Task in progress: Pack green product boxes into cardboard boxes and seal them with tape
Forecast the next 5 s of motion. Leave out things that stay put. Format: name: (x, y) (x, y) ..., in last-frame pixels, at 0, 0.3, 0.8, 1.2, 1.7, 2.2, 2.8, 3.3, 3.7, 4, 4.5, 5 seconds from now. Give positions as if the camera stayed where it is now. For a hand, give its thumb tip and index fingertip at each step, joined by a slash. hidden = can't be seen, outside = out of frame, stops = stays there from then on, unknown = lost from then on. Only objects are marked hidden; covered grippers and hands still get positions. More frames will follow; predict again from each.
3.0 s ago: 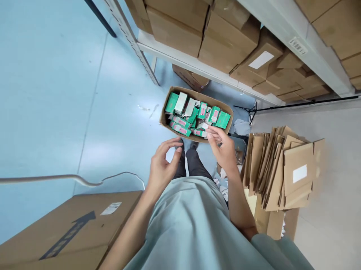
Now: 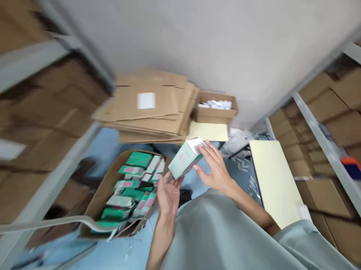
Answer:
green product box with pink picture: (186, 157) (247, 160) (277, 159) (283, 150) (290, 161) (297, 168) (301, 163) (301, 158) (298, 159) (295, 161) (290, 156) (289, 156)
left hand: (158, 172)/(170, 172) (230, 155)/(231, 160) (267, 147)/(264, 150) (275, 139)/(271, 139) (284, 151)/(276, 152) (302, 161)/(288, 164) (304, 157)/(293, 161) (302, 154)/(293, 157) (293, 159)/(288, 154) (297, 153)/(290, 155) (293, 155)/(284, 153) (293, 149)/(285, 150)
right hand: (194, 167)/(193, 145) (265, 166)/(274, 153) (297, 163)/(309, 161) (297, 155)/(313, 156) (313, 163)/(321, 162) (324, 166)/(317, 166) (325, 158)/(315, 160) (323, 156)/(323, 162) (307, 153)/(321, 163) (309, 159)/(316, 166) (299, 153)/(310, 163) (297, 155)/(302, 162)

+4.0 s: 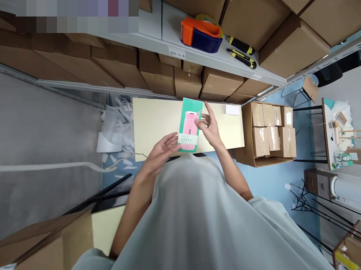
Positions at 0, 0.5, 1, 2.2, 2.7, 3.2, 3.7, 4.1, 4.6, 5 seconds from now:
green product box with pink picture: (190, 125) (179, 125) (178, 125) (182, 125) (179, 125) (180, 125) (180, 126) (179, 122) stops
left hand: (183, 145)/(179, 135) (183, 143)/(174, 137) (171, 142)/(169, 135) (174, 142)/(172, 135) (178, 141)/(173, 137) (178, 142)/(172, 135) (177, 144)/(174, 138) (181, 141)/(170, 133) (176, 142)/(176, 136) (183, 140)/(171, 134)
right hand: (193, 117)/(203, 101) (180, 126)/(196, 106) (181, 126)/(192, 110) (187, 129)/(193, 113) (183, 127)/(191, 113) (181, 128)/(191, 110) (183, 127)/(189, 111) (176, 128)/(191, 110) (183, 128)/(189, 113) (175, 130)/(192, 110)

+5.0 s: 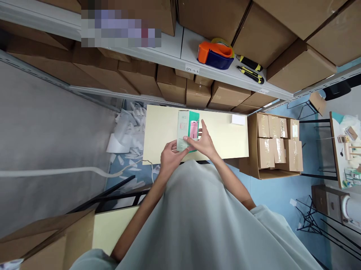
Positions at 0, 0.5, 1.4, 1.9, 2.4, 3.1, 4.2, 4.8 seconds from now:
green product box with pink picture: (188, 130) (192, 134) (190, 136) (187, 136) (188, 139) (190, 139) (176, 150) (157, 130)
left hand: (191, 148)/(180, 141) (178, 145)/(178, 145) (188, 147)/(187, 144) (190, 151)/(181, 145) (185, 153)/(182, 147) (186, 153)/(185, 147) (171, 141)/(174, 144) (147, 145)/(151, 143)
right hand: (185, 137)/(201, 119) (195, 139)/(203, 121) (194, 141)/(201, 124) (190, 140)/(203, 121) (192, 141)/(200, 126) (193, 140)/(202, 123) (180, 164)/(176, 157) (159, 123)/(158, 110)

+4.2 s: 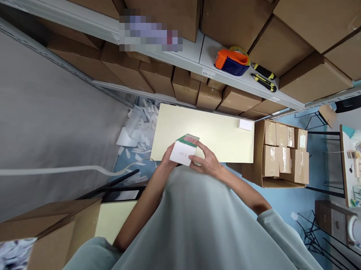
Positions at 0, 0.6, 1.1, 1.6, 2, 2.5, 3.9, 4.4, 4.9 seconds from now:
green product box with pink picture: (184, 149) (168, 128) (168, 121) (166, 119) stops
cardboard shipping box with white label: hidden hidden hidden hidden outside outside outside (129, 213) (204, 141)
left hand: (181, 140)/(184, 143) (158, 142)/(162, 140) (154, 133)/(158, 134) (106, 157)/(117, 154) outside outside unknown
right hand: (188, 164)/(186, 156) (171, 122)/(171, 110) (164, 116)/(171, 108) (160, 140)/(163, 129) (128, 207)/(125, 194) outside outside (191, 190)/(195, 163) (248, 149)/(244, 146)

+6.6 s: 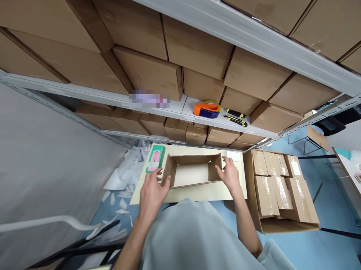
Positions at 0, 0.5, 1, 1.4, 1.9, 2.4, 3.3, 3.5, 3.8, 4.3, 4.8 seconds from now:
cardboard shipping box with white label: (193, 170) (191, 170) (195, 172) (194, 177) (196, 177) (197, 175) (197, 178) (196, 173) (196, 170) (188, 170) (199, 176)
left hand: (167, 176)/(162, 169) (158, 178)/(159, 170) (177, 179)/(178, 172) (180, 183)/(175, 173) (185, 174)/(179, 166) (185, 170)/(180, 163) (185, 174)/(179, 166) (185, 170)/(179, 163) (186, 165)/(181, 160) (175, 167)/(173, 164) (190, 171)/(186, 169)
right hand: (217, 166)/(219, 160) (216, 155)/(216, 156) (216, 157)/(218, 157) (215, 163)/(213, 166) (215, 176)/(217, 174) (216, 173)/(216, 171) (217, 176)/(217, 174) (216, 171)/(216, 170) (216, 168)/(216, 166) (209, 170)/(208, 166) (219, 173)/(218, 170)

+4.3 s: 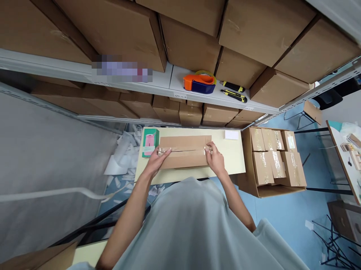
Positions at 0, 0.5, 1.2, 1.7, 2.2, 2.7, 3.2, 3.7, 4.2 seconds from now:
cardboard shipping box with white label: (185, 151) (198, 157) (190, 156) (182, 156) stops
orange and blue tape dispenser: (200, 83) (200, 83) (200, 83) (200, 83) (200, 83) (200, 83) (196, 81) (197, 131) (190, 157)
left hand: (171, 149)/(167, 146) (187, 152)/(183, 150) (177, 152)/(170, 147) (142, 152)/(138, 150) (145, 151)/(142, 147) (175, 103)/(171, 94) (186, 106)/(183, 98) (191, 149)/(193, 142) (187, 175)/(188, 171)
right hand: (207, 150)/(206, 146) (217, 152)/(216, 149) (209, 152)/(211, 149) (163, 140)/(165, 131) (157, 139)/(161, 130) (191, 94)/(196, 83) (198, 88)/(202, 80) (193, 138)/(195, 134) (184, 169)/(186, 165)

